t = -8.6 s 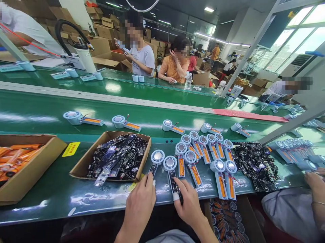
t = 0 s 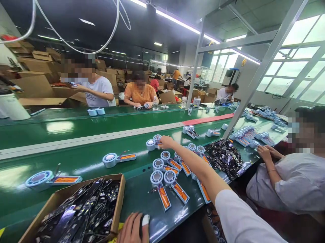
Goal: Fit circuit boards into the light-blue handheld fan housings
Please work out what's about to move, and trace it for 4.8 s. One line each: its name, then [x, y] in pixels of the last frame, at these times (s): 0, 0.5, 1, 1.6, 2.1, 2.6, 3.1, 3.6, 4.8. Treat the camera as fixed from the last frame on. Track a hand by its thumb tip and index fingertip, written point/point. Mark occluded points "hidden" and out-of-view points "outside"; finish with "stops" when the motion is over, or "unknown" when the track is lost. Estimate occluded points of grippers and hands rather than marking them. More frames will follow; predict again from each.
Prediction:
pair of light-blue fan housings: [156, 142] [184, 163] [183, 185] stops
light-blue fan housing: [160, 188] [159, 176] [151, 185] [153, 195] [151, 199] [149, 201] stops
light-blue fan housing: [175, 186] [174, 183] [162, 187] [164, 189] stops
black circuit board: hidden hidden hidden hidden hidden hidden hidden [119, 206] [137, 227]
right hand: [155, 143]/[157, 141] [184, 172]/[184, 172] [184, 195]/[184, 190] [161, 220]/[157, 193] [164, 220]/[158, 200] [164, 218]/[159, 200] [165, 219]/[158, 200] [164, 227]/[159, 207] [154, 213]/[147, 217]

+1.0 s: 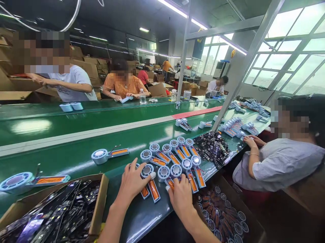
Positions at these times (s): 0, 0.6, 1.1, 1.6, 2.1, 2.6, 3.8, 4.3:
light-blue fan housing: [140, 180] [140, 191] [137, 195] [134, 197] [134, 197] [134, 197] [134, 197] [132, 201]
black circuit board: hidden hidden hidden hidden hidden [98, 206] [122, 223] [123, 219]
left hand: [149, 173]/[145, 164] [142, 183]/[140, 173] [125, 191]/[131, 179] [68, 186]/[68, 191] [60, 182]/[67, 185] [94, 195]/[95, 196] [127, 219]/[133, 221] [131, 206]/[135, 218]
right hand: [173, 187]/[173, 182] [149, 213]/[144, 188] [152, 213]/[145, 195] [153, 211]/[147, 195] [154, 212]/[146, 195] [151, 220]/[145, 202] [141, 207]/[133, 212] [140, 209]/[133, 213]

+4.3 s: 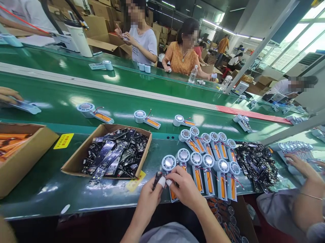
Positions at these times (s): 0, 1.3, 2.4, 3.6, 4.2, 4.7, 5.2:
black circuit board: [157, 181] [161, 181] [162, 181] [154, 184] [152, 186] [155, 182] [153, 187]
left hand: [166, 176]/[164, 186] [157, 186]/[162, 190] [156, 186]/[159, 194] [149, 190]/[156, 180] [159, 182]/[162, 183] [156, 184]/[158, 176] [155, 185]/[161, 179]
right hand: [170, 181]/[164, 180] [167, 179]/[166, 184] [167, 181]/[165, 182] [161, 173]/[158, 174] [164, 181]/[158, 182] [167, 177]/[163, 179] [166, 178]/[162, 178]

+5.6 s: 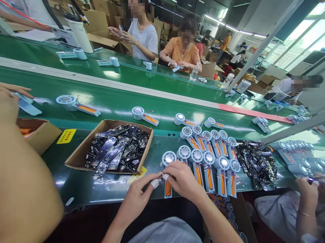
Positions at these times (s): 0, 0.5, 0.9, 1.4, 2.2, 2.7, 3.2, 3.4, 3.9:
light-blue fan housing: [169, 170] [166, 170] [165, 172] [166, 172] [166, 172] [166, 172] [166, 171] [165, 172] [158, 176]
black circuit board: [158, 180] [155, 179] [154, 182] [156, 177] [155, 180] [162, 185] [170, 190] [173, 192] [181, 198]
left hand: [157, 181]/[163, 176] [155, 183]/[159, 170] [152, 181]/[162, 172] [152, 182]/[160, 169] [154, 182]/[159, 172] [156, 179]/[164, 171] [157, 181]/[164, 169] [158, 185]/[164, 170] [167, 174]/[170, 170]
right hand: [167, 175]/[163, 176] [170, 183]/[162, 176] [171, 173]/[165, 171] [163, 172]/[159, 170] [166, 173]/[160, 174] [165, 171]/[159, 171] [166, 171]/[161, 171] [166, 176]/[164, 172] [174, 183]/[169, 179]

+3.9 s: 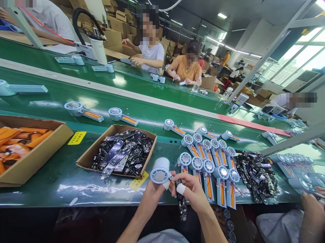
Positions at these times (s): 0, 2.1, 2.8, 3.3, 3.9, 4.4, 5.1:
light-blue fan housing: [159, 181] [173, 172] [171, 171] [169, 168] [170, 167] [177, 164] [177, 164]
black circuit board: [182, 202] [177, 192] [175, 186] [166, 185] [167, 176] stops
black circuit board: hidden hidden hidden hidden hidden [120, 137] [175, 184]
left hand: [168, 179]/[171, 176] [168, 180]/[168, 170] [165, 174]/[167, 170] [162, 174]/[160, 167] [135, 151]/[136, 150] [125, 134]/[125, 135] [181, 184]/[177, 186]
right hand: [175, 188]/[171, 183] [174, 175]/[171, 196] [174, 191]/[172, 174] [168, 196]/[166, 170] [165, 188]/[169, 168] [190, 188]/[187, 172] [184, 174]/[178, 172]

